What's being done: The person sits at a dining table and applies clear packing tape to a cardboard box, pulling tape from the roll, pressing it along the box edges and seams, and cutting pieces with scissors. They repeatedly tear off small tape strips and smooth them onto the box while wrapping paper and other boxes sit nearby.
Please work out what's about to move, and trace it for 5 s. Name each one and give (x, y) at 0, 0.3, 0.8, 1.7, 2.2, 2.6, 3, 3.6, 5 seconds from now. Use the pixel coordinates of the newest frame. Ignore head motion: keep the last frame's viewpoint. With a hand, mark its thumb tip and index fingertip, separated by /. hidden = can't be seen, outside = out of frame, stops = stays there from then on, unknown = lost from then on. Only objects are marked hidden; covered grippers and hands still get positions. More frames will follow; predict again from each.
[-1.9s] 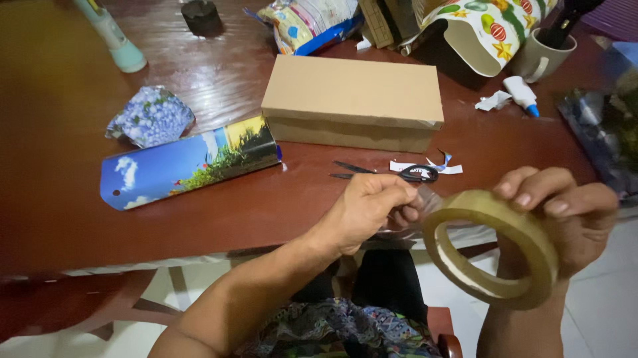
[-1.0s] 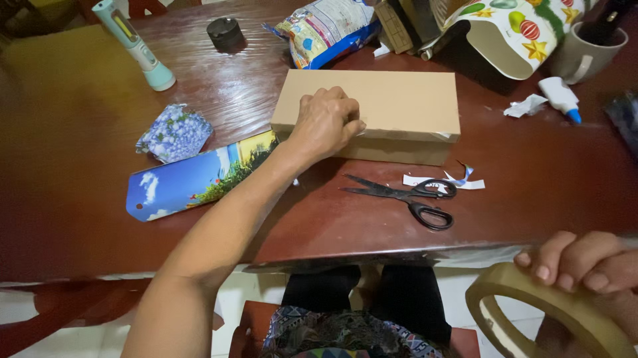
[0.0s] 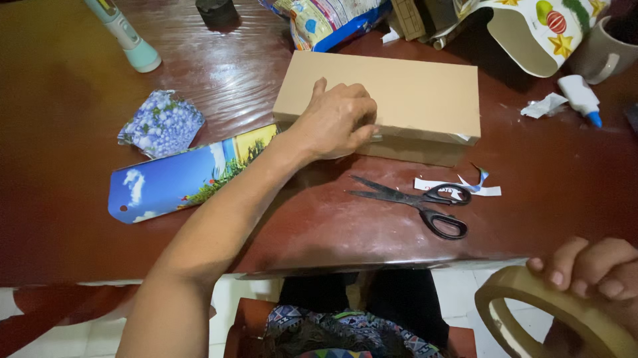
roll of clear packing tape: (550, 318) (539, 297) (437, 164) (415, 173) (417, 174) (397, 179) (384, 206) (383, 208) (437, 228)
small piece of clear tape: (376, 135) (372, 133) (360, 129) (337, 122) hidden hidden hidden (332, 122) hidden
left hand: (371, 129)/(364, 124) (366, 131)/(361, 125) (364, 125)/(361, 118) (353, 108)/(352, 109) (358, 121)/(356, 117) (356, 123)/(358, 116) (350, 128)/(351, 124) (346, 101)/(349, 104) (402, 129)/(399, 125)
right hand: (588, 302)/(600, 292) (581, 288)/(579, 259) (449, 80)/(435, 93) (436, 105)/(427, 118) (436, 102)/(427, 116) (395, 120)/(391, 120) (369, 157)/(370, 160) (381, 150)/(383, 152) (421, 162)/(424, 168)

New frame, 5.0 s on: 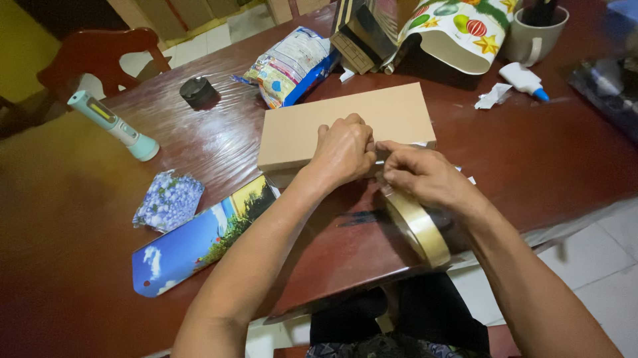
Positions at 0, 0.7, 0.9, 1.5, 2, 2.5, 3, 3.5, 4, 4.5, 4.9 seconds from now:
roll of clear packing tape: (417, 229) (383, 237) (362, 210) (418, 259) (400, 264) (356, 285) (338, 289) (312, 230) (325, 257) (326, 244) (324, 249)
black scissors: (377, 216) (377, 216) (377, 216) (377, 216) (377, 216) (377, 216) (377, 216) (377, 216) (377, 216) (377, 216) (404, 227)
small piece of clear tape: hidden (374, 157) (363, 144) stops
left hand: (367, 153)/(364, 151) (354, 147)/(339, 86) (337, 155)/(328, 101) (336, 154)/(322, 120) (392, 259)/(378, 197) (370, 264)/(373, 233) (354, 255)/(361, 235) (316, 234)/(306, 201) (326, 218)/(307, 184) (327, 220)/(330, 199) (314, 221)/(326, 206)
right hand: (387, 176)/(391, 180) (387, 187)/(388, 183) (396, 182)/(398, 185) (447, 245)/(433, 232) (396, 224)/(391, 216) (376, 220)/(378, 217) (361, 223)/(358, 219) (337, 211)/(335, 207) (342, 200)/(333, 195) (384, 172)/(384, 131) (443, 231)/(423, 210)

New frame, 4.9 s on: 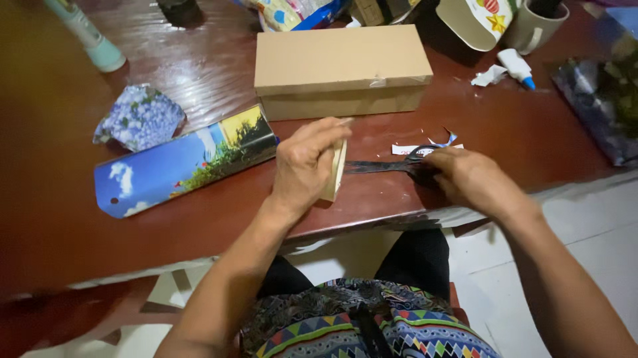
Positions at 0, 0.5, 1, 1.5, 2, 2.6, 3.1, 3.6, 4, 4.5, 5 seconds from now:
roll of clear packing tape: (335, 171) (317, 169) (305, 161) (304, 162) (309, 165) (310, 167) (311, 166) (315, 165) (324, 154) (345, 149) (329, 147)
black scissors: (407, 165) (404, 157) (459, 117) (422, 166) (411, 159) (409, 160) (399, 156) (475, 138) (458, 140) (473, 150) (473, 150)
small piece of clear tape: hidden hidden hidden hidden hidden hidden (339, 121) (329, 96) (333, 89) (354, 101) (429, 54)
left hand: (328, 143)/(345, 127) (316, 135)/(328, 108) (308, 132)/(322, 99) (312, 136)/(327, 95) (323, 135)/(338, 80) (333, 140)/(351, 122) (330, 139)/(346, 116) (326, 140)/(334, 88) (330, 140)/(332, 74) (347, 149)/(336, 68) (330, 133)/(298, 65)
right hand: (438, 174)/(423, 154) (448, 162)/(422, 140) (457, 170)/(447, 120) (445, 196)/(420, 169) (442, 186)/(414, 163) (433, 185)/(410, 161) (420, 185)/(400, 151) (490, 162)/(471, 124) (480, 167)/(468, 141) (372, 107)/(366, 104) (435, 53)/(435, 69)

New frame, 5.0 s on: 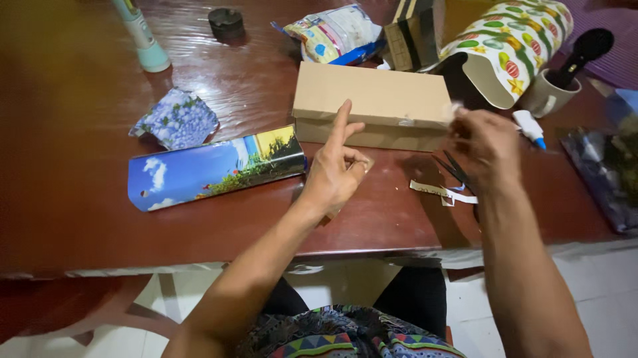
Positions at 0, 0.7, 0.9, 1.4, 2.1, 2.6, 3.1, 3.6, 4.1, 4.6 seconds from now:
roll of clear packing tape: (357, 177) (350, 183) (348, 183) (349, 177) (359, 199) (362, 195) (358, 196) (367, 199) (373, 181) (371, 191)
black scissors: (464, 179) (464, 179) (464, 179) (464, 179) (464, 179) (464, 179) (464, 179) (464, 179) (478, 193) (517, 231)
small piece of clear tape: (456, 109) (427, 125) (426, 125) (432, 121) stops
left hand: (360, 165)/(342, 101) (358, 166)/(339, 106) (359, 166)/(339, 107) (358, 158)/(338, 104) (372, 186)/(350, 124) (380, 187)/(370, 148) (380, 177)/(367, 131) (380, 172)/(385, 163) (377, 170)/(383, 149) (376, 175)/(392, 149)
right hand: (460, 110)/(457, 123) (436, 120)/(438, 131) (436, 122)/(439, 133) (410, 165)/(409, 158) (368, 171)/(368, 159) (377, 167)/(380, 154) (388, 156)/(386, 150) (389, 155)/(390, 149) (502, 219)/(504, 200) (552, 271)/(534, 233)

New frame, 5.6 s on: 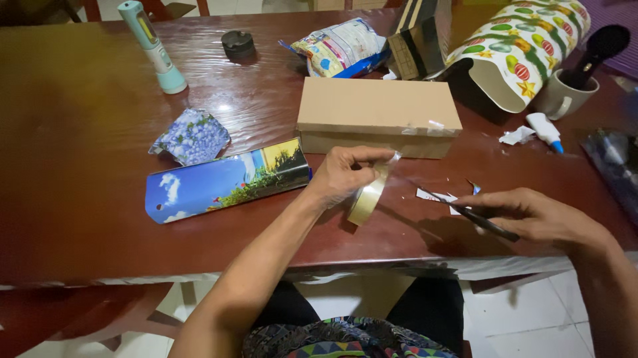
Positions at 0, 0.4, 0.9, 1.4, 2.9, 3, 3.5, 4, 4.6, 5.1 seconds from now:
roll of clear packing tape: (368, 196) (366, 201) (366, 202) (364, 200) (379, 196) (378, 195) (379, 199) (384, 198) (388, 207) (387, 214)
black scissors: (464, 211) (445, 202) (445, 201) (534, 185) (529, 199) stops
small piece of clear tape: hidden hidden (392, 163) (385, 143) (474, 108) (469, 107) (461, 113) stops
left hand: (373, 176)/(392, 155) (374, 176)/(394, 159) (372, 175)/(390, 156) (367, 179)/(384, 143) (388, 171)/(396, 132) (386, 173)/(397, 136) (388, 178)/(401, 146) (389, 170)/(388, 137) (395, 202)/(387, 141) (393, 193)/(389, 180)
right hand: (483, 225)/(456, 203) (474, 219)/(448, 203) (469, 218)/(446, 201) (547, 205)/(532, 179) (477, 104)/(480, 110) (470, 106)/(478, 113) (458, 117)/(465, 118) (450, 158)/(449, 143) (393, 187)/(396, 179) (403, 177)/(413, 166)

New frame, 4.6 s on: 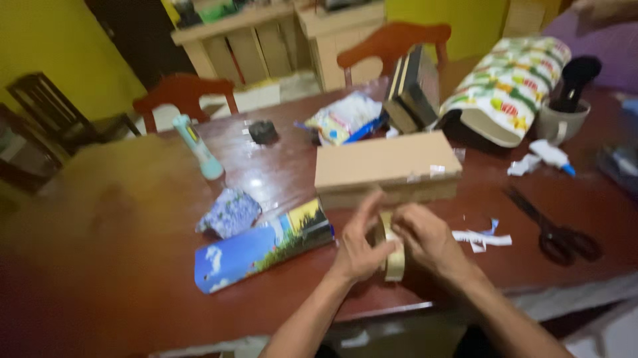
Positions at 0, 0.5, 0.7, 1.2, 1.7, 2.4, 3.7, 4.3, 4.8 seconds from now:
roll of clear packing tape: (392, 249) (393, 255) (389, 248) (385, 258) (390, 258) (379, 245) (375, 261) stops
black scissors: (548, 229) (548, 229) (548, 229) (548, 229) (548, 229) (556, 254) (479, 262) (470, 260) (554, 228)
small piece of clear tape: hidden hidden hidden hidden hidden hidden hidden (391, 223) (384, 202)
left hand: (396, 243)/(378, 191) (393, 235)/(390, 224) (397, 233)/(388, 205) (401, 244)/(395, 202) (403, 250)/(401, 216) (384, 233)/(382, 200) (380, 239)/(391, 212) (382, 239)/(391, 212) (379, 239)/(381, 197)
right hand: (394, 230)/(395, 222) (400, 219)/(406, 209) (399, 216)/(403, 208) (410, 214)/(408, 211) (419, 211)/(416, 204) (592, 290)/(571, 255) (505, 284)/(471, 252) (493, 276)/(462, 254) (570, 245)/(548, 222)

